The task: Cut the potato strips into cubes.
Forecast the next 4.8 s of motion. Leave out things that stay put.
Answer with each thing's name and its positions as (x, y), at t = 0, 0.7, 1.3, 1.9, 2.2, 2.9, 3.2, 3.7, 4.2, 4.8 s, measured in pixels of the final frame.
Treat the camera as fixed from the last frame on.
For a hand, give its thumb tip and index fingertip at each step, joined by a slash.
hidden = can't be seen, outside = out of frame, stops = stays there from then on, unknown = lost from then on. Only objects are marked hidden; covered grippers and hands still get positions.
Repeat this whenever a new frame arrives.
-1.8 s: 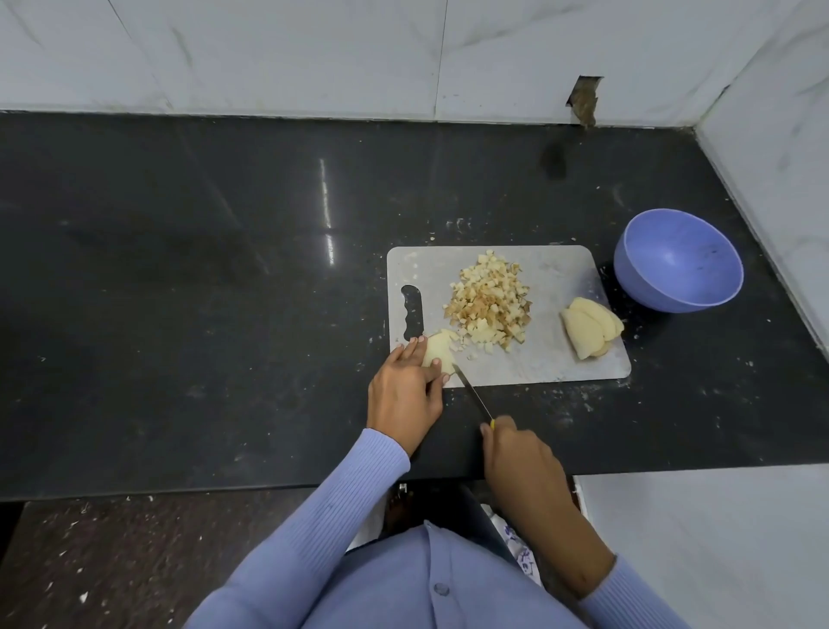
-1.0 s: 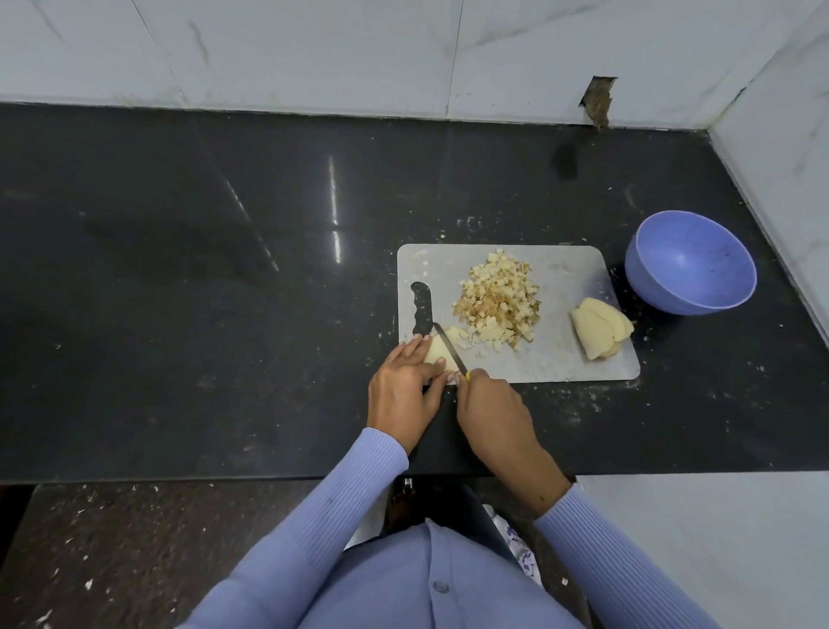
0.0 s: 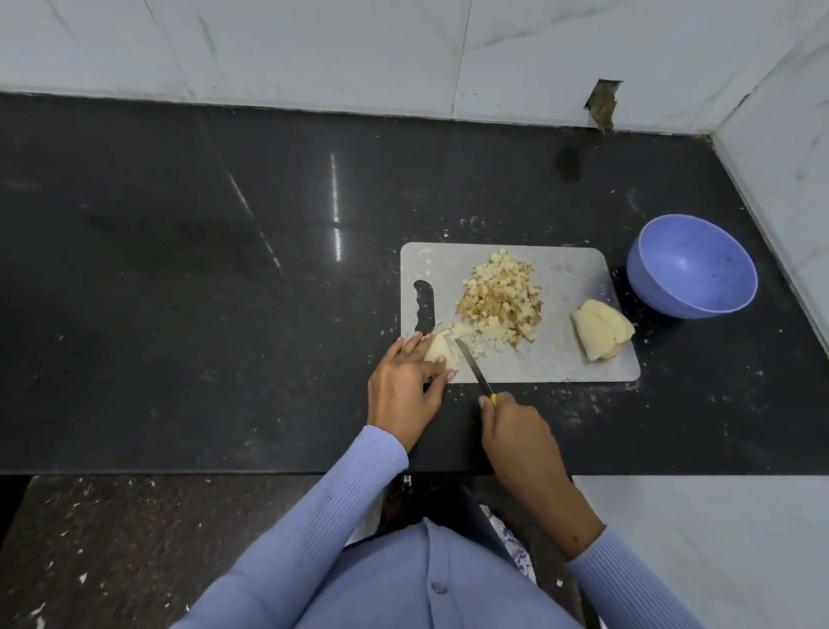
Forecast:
yellow-handled knife: (483, 381) (470, 361) (472, 365) (459, 363) (478, 403) (481, 385) (479, 395) (473, 364) (477, 371) (462, 369)
right hand: (485, 390)/(493, 413) (470, 370)/(479, 391) (473, 373)/(481, 394) (459, 371)/(467, 392) (481, 413)/(491, 429) (482, 396)/(489, 417) (480, 405)/(490, 428) (474, 371)/(482, 386) (479, 377)/(485, 397) (464, 375)/(471, 390)

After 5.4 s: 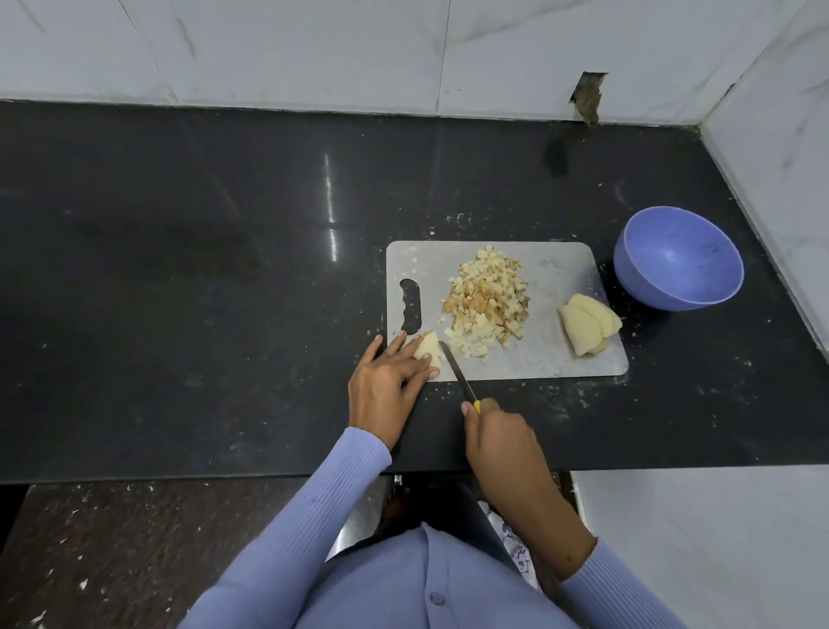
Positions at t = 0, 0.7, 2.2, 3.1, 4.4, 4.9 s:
yellow-handled knife: (465, 385) (469, 362) (442, 371) (462, 393) (463, 387) (438, 376)
right hand: (466, 395)/(477, 417) (471, 367)/(478, 383) (443, 374)/(451, 387) (466, 402)/(473, 411) (467, 394)/(476, 415) (441, 384)/(450, 398)

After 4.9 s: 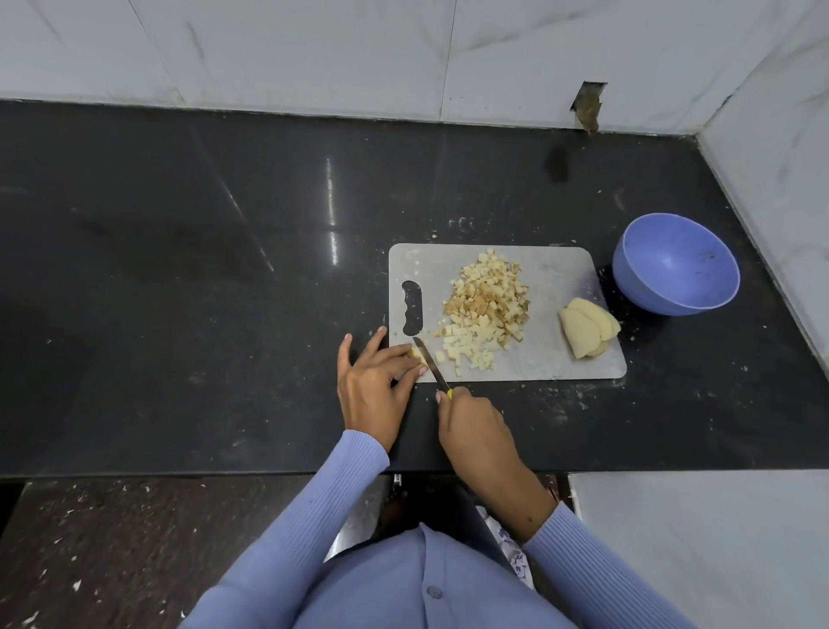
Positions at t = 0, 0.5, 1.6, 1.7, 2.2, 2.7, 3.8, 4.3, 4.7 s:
yellow-handled knife: (439, 376) (454, 400) (509, 298) (522, 292) (526, 297) (635, 293) (517, 323) (465, 358) (458, 370)
pale potato slice: (580, 332) (580, 332) (580, 332) (580, 332) (580, 332) (585, 323) (424, 363) stops
left hand: (420, 368)/(417, 364) (422, 367)/(418, 365) (455, 367)/(452, 333) (461, 379)/(456, 348) (466, 335)/(469, 324) (587, 341)/(573, 295) (449, 389)/(421, 346) (437, 386)/(425, 374) (436, 376)/(426, 378)
right hand: (442, 384)/(450, 399) (458, 412)/(465, 420) (483, 336)/(505, 329) (498, 329)/(515, 329) (488, 340)/(514, 331) (608, 323)/(614, 330) (507, 342)/(529, 360) (471, 369)/(484, 386) (464, 382)/(476, 389)

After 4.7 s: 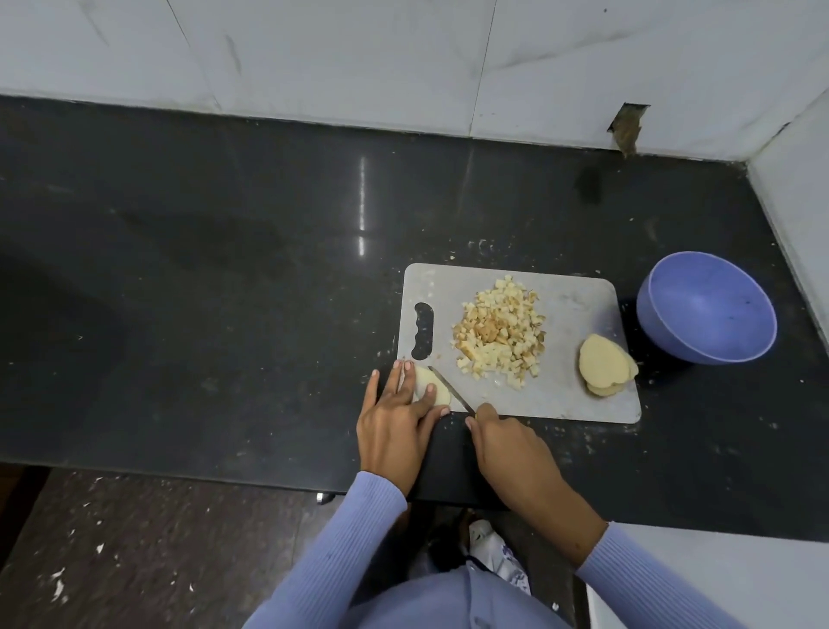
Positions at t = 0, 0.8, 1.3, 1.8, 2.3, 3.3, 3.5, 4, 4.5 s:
yellow-handled knife: (462, 401) (451, 391) (489, 433) (449, 396) (482, 436) (459, 415) (481, 439) (472, 424) (448, 410)
right hand: (466, 415)/(479, 421) (453, 400)/(468, 412) (496, 451)/(511, 467) (452, 404)/(465, 416) (486, 451)/(502, 467) (463, 429)/(479, 444) (485, 451)/(501, 467) (477, 437)/(493, 464) (453, 421)/(467, 432)

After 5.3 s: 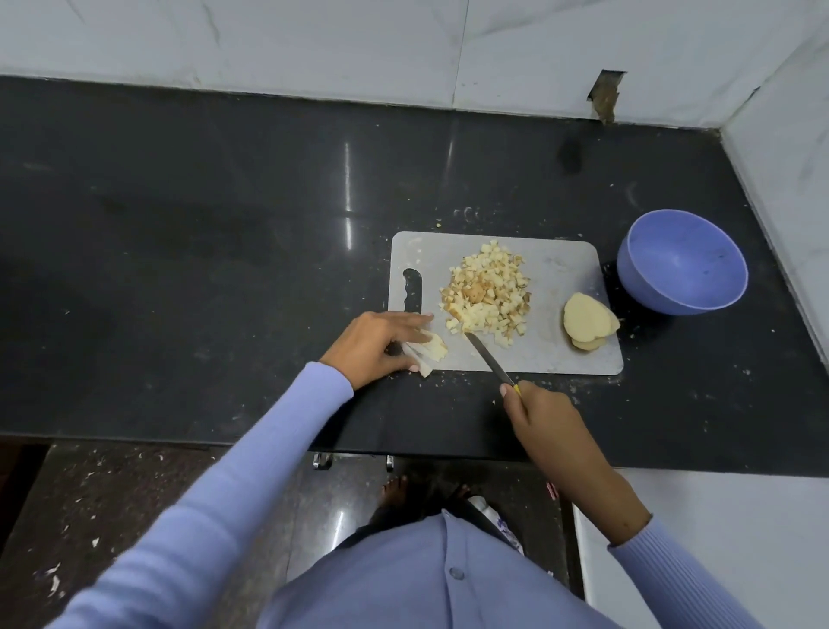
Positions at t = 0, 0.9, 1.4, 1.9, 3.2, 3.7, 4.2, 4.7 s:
yellow-handled knife: (499, 370) (473, 358) (464, 379) (468, 368) (443, 356) (462, 386) (439, 364) (458, 392)
pale potato slice: (426, 350) (439, 336) (439, 336) (435, 335) (428, 341) (431, 338) (423, 343) (425, 342)
left hand: (417, 365)/(429, 337) (435, 356)/(435, 351) (435, 366)/(430, 363) (430, 360)/(433, 353) (421, 360)/(422, 355) (425, 356)/(424, 363) (420, 354)/(419, 356) (423, 351)/(419, 357)
right hand: (502, 385)/(515, 417) (473, 367)/(480, 398) (465, 390)/(471, 407) (470, 376)/(474, 400) (444, 361)/(451, 380) (466, 398)/(471, 419) (441, 368)/(448, 386) (462, 402)/(469, 421)

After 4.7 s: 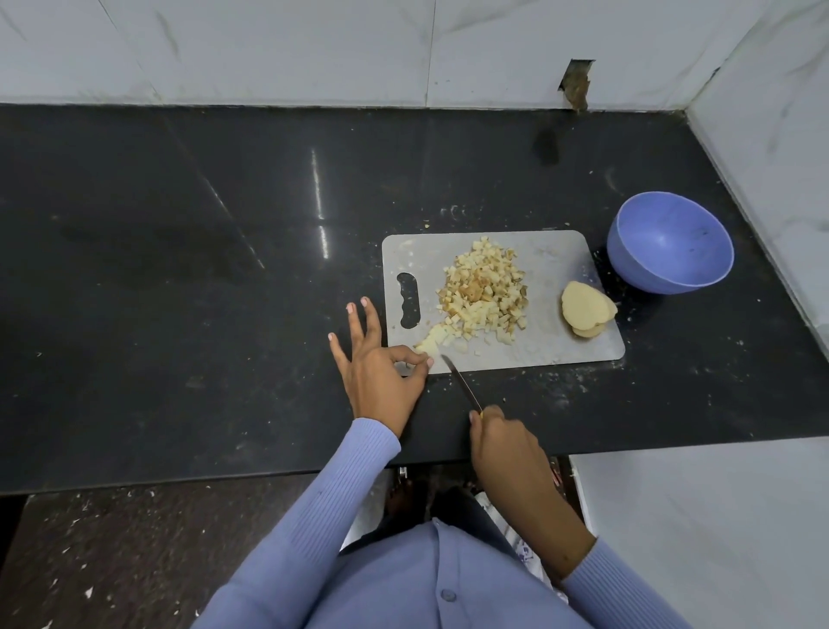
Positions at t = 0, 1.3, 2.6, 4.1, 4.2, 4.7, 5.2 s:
yellow-handled knife: (469, 393) (454, 374) (518, 346) (652, 281) (649, 282) (637, 277) (571, 284)
round potato slice: (586, 306) (586, 306) (586, 306) (590, 303) (590, 301) (582, 295) (494, 311)
left hand: (428, 355)/(424, 361) (411, 363)/(406, 362) (448, 334)/(437, 320) (597, 328)/(585, 273) (599, 327)/(583, 275) (591, 323)/(577, 278) (507, 337)/(492, 286)
right hand: (475, 404)/(483, 422) (459, 378)/(471, 405) (504, 358)/(521, 390) (628, 316)/(650, 322) (629, 314)/(642, 322) (621, 305)/(627, 310) (553, 315)/(572, 322)

